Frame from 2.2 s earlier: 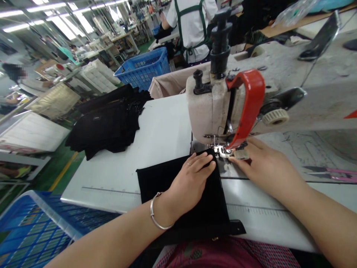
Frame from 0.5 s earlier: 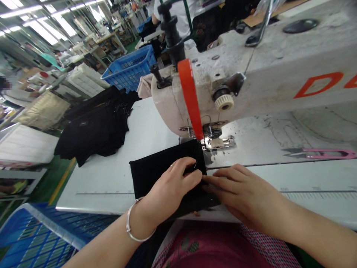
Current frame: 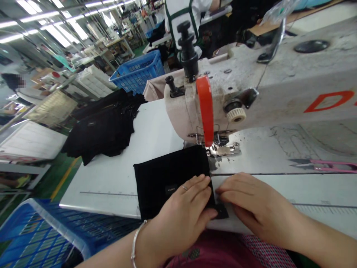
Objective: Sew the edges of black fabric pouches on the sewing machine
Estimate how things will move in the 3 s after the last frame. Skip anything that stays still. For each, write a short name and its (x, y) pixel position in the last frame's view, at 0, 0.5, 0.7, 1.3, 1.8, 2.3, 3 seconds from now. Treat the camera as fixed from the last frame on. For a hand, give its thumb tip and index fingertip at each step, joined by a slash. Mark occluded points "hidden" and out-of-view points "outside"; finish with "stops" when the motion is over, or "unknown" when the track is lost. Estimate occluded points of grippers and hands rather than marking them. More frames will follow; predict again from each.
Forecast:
black fabric zipper pouch: (176, 186) (175, 174) (174, 163) (173, 148) (175, 143) (174, 142) (173, 140)
left hand: (216, 213)/(217, 192) (214, 204)/(215, 186) (209, 189)/(212, 176) (205, 163)/(207, 156) (201, 161)/(205, 161) (203, 155)/(206, 156) (202, 151)/(204, 152)
right hand: (230, 203)/(215, 200) (227, 188)/(209, 182) (224, 180)/(208, 174) (222, 165)/(210, 156) (219, 161)/(224, 163) (216, 160)/(211, 159) (217, 156)/(211, 155)

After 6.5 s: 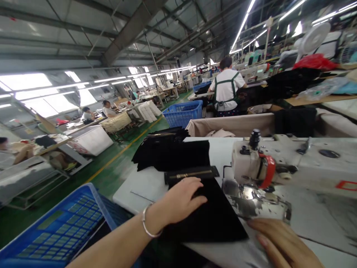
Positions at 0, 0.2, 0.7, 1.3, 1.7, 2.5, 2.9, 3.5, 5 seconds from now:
black fabric zipper pouch: (198, 197) (211, 220) (216, 233) (236, 256) (237, 260) (209, 203) (217, 206) (215, 202) (220, 200)
left hand: (201, 195)/(201, 184) (217, 212)/(214, 191) (214, 216)/(220, 209) (221, 234)/(217, 227) (222, 233)/(218, 231) (230, 183)/(228, 180) (236, 202)/(244, 196) (234, 200)/(245, 196) (222, 215)/(225, 209)
right hand: (254, 242)/(245, 224) (243, 241)/(237, 222) (247, 235)/(246, 234) (258, 256)/(253, 248) (261, 256)/(261, 260) (239, 214)/(228, 206) (254, 223)/(240, 211) (252, 222)/(239, 209) (257, 261)/(251, 240)

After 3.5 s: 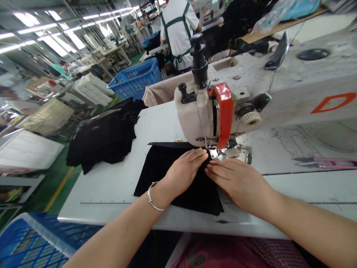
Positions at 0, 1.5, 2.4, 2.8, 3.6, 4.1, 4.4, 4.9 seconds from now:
left hand: (200, 165)/(210, 156) (187, 189)/(190, 181) unknown
right hand: (218, 180)/(206, 172) (225, 218)/(218, 202) (225, 199)/(214, 188) (225, 206)/(209, 198) (223, 203)/(219, 202) (229, 218)/(227, 217) (231, 220)/(227, 219) (230, 219)/(223, 218)

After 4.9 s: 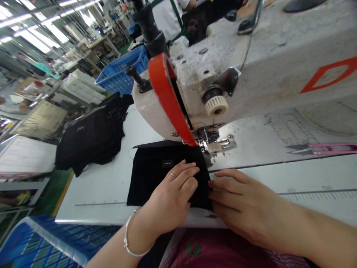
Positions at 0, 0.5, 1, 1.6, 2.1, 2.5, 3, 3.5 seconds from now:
black fabric zipper pouch: (169, 175) (169, 174) (165, 166) (167, 165) (167, 164) (167, 165) (166, 164) (164, 160)
left hand: (183, 197)/(201, 190) (188, 195)/(210, 172) (183, 175)/(198, 158) (198, 197)/(209, 190) (201, 200)/(210, 196) (199, 201)/(209, 198) (201, 201)/(209, 199) (200, 193)/(205, 191)
right hand: (218, 214)/(212, 213) (219, 213)/(210, 212) (219, 202)/(206, 199) (220, 204)/(210, 203) (219, 207)/(211, 206) (220, 209)/(225, 212) (221, 208)/(214, 209) (219, 202)/(203, 193)

